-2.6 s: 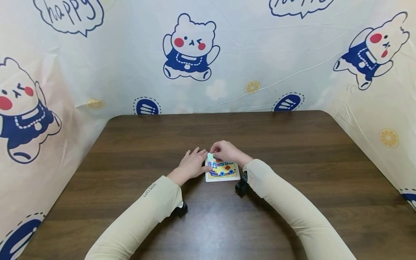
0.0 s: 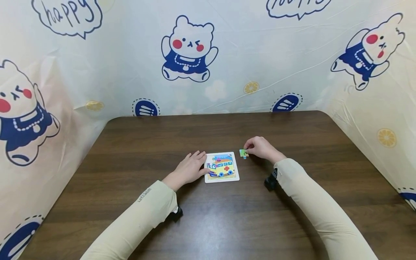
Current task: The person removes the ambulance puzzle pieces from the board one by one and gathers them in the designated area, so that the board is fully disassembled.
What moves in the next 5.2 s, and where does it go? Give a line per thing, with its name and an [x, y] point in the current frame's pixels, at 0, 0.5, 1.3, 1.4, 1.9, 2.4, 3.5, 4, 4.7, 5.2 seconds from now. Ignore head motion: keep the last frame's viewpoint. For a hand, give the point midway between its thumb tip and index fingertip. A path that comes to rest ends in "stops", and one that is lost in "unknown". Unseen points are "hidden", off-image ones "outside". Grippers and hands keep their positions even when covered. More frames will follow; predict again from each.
blue and pink edge puzzle piece: [220, 158] [220, 158] [220, 158] [220, 158] [220, 158] [220, 158] [219, 158] [220, 156] [224, 152] [237, 146]
right hand: [240, 151] [240, 152] [230, 148] [226, 149] [214, 157] [211, 160] [209, 161] [213, 155] [220, 150] [234, 145]

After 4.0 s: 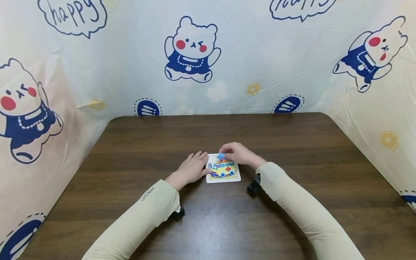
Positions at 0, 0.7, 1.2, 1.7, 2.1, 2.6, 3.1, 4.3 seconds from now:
blue and pink edge puzzle piece: [222, 157] [226, 153] [239, 147] [253, 149] [257, 153] stops
right hand: [215, 156] [222, 151] [236, 145] [249, 146] [253, 150] [254, 151] [254, 152] [242, 147]

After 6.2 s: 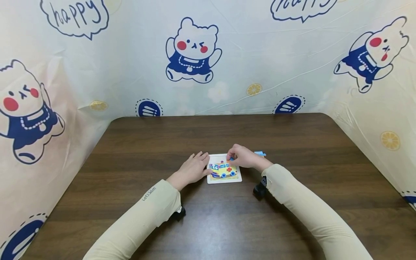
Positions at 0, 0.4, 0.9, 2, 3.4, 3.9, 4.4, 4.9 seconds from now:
blue and orange corner puzzle piece: [231, 159] [232, 158] [232, 158] [231, 157] [262, 148] [271, 153] stops
right hand: [222, 164] [222, 162] [222, 164] [226, 155] [258, 145] [267, 150] stops

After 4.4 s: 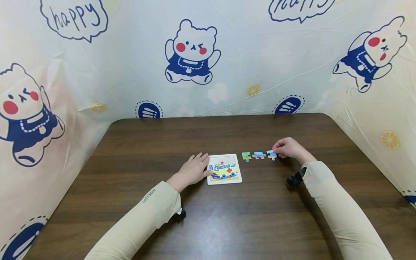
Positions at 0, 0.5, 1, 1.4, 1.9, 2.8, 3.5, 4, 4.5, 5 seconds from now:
ambulance windshield puzzle piece: [214, 168] [214, 168] [214, 168] [214, 168] [214, 168] [215, 168] [215, 168] [221, 162] [235, 158] [249, 163]
right hand: [268, 151] [266, 149] [238, 151] [219, 161] [211, 168] [210, 167] [211, 166] [218, 159] [233, 155] [246, 160]

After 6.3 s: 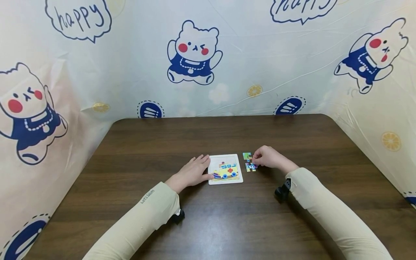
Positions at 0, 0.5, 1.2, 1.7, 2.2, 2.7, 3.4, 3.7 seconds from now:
right hand: [247, 163] [248, 163] [240, 156] [227, 157] [218, 166] [217, 169] [219, 162] [221, 159]

